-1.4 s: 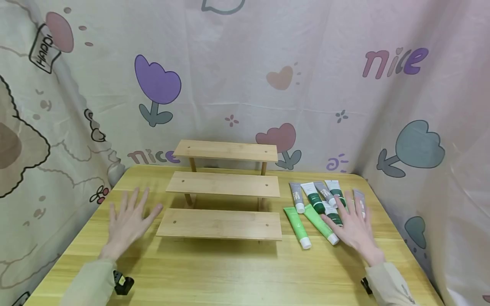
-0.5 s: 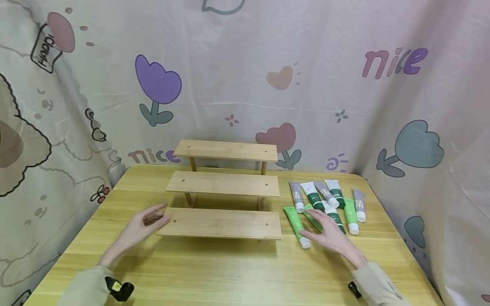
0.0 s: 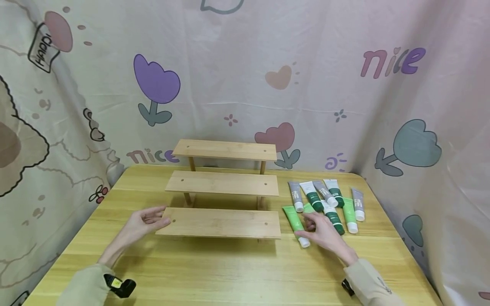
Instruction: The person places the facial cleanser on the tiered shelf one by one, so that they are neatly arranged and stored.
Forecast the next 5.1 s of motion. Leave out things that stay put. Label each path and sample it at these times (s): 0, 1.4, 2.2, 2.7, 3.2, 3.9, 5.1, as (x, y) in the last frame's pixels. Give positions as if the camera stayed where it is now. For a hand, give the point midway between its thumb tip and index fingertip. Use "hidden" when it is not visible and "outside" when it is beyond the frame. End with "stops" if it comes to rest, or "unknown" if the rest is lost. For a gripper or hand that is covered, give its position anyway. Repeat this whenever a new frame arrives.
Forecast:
light green cleanser tube: (296, 225) (303, 217) (303, 189) (300, 172) (291, 157) (274, 137) (230, 125)
right hand: (294, 228) (305, 224) (303, 198) (297, 183) (288, 169) (269, 146) (223, 133)

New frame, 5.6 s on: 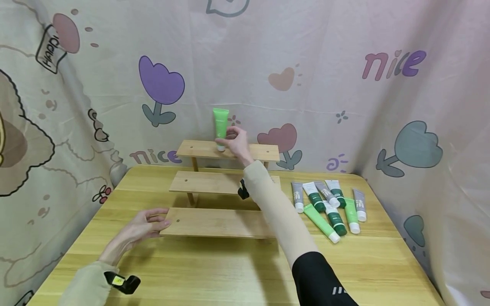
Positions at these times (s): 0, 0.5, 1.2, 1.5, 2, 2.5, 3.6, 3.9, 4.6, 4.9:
light green cleanser tube: (221, 128) (213, 128) (209, 128) stops
right hand: (213, 135) (205, 135) (202, 134) (201, 135) (203, 133) (225, 136) (312, 206) (320, 217) (318, 223) (318, 224)

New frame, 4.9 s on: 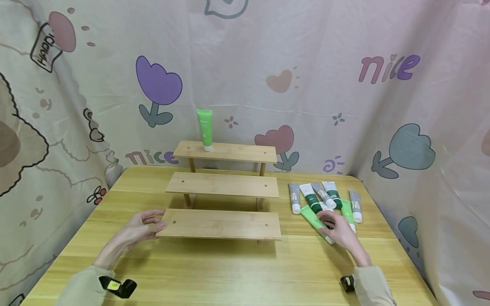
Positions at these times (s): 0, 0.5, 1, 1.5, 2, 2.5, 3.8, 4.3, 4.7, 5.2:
light green cleanser tube: (316, 224) (316, 225) (316, 229) (315, 231) (314, 231) (316, 229) (309, 196) (300, 181) (294, 170) (284, 151)
right hand: (314, 225) (316, 227) (317, 231) (314, 234) (312, 235) (314, 232) (307, 200) (297, 184) (290, 172) (282, 152)

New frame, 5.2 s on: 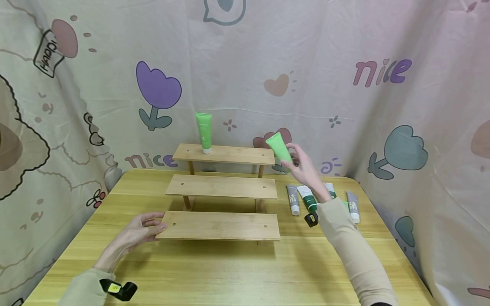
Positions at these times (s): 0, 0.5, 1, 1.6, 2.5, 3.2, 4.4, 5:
light green cleanser tube: (282, 152) (275, 143) (267, 135) (253, 130) (238, 130) (231, 132) stops
right hand: (280, 154) (273, 144) (262, 137) (247, 132) (230, 133) (224, 134) stops

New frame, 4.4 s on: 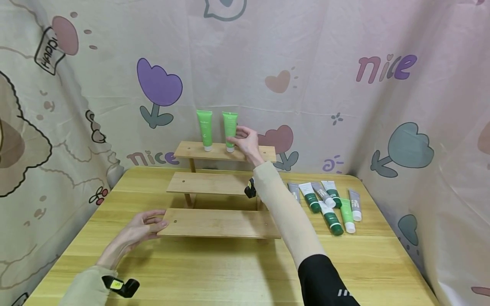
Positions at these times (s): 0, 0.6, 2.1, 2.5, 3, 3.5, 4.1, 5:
right hand: (223, 133) (223, 133) (315, 199) (326, 213) (326, 217) (327, 218) (331, 221) (329, 231)

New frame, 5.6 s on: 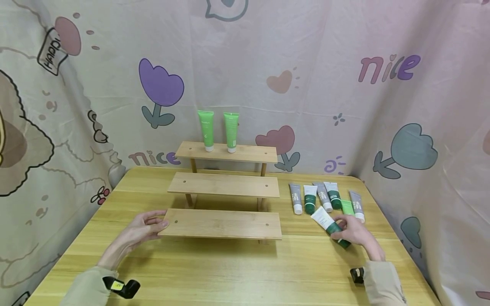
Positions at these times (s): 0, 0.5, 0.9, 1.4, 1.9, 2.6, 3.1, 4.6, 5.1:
white and dark green cleanser tube: (330, 226) (331, 218) (328, 204) (322, 190) (315, 180) (306, 164) (300, 154) (270, 134) (262, 135)
right hand: (330, 232) (332, 223) (330, 212) (322, 197) (311, 184) (301, 168) (294, 157) (264, 138) (256, 137)

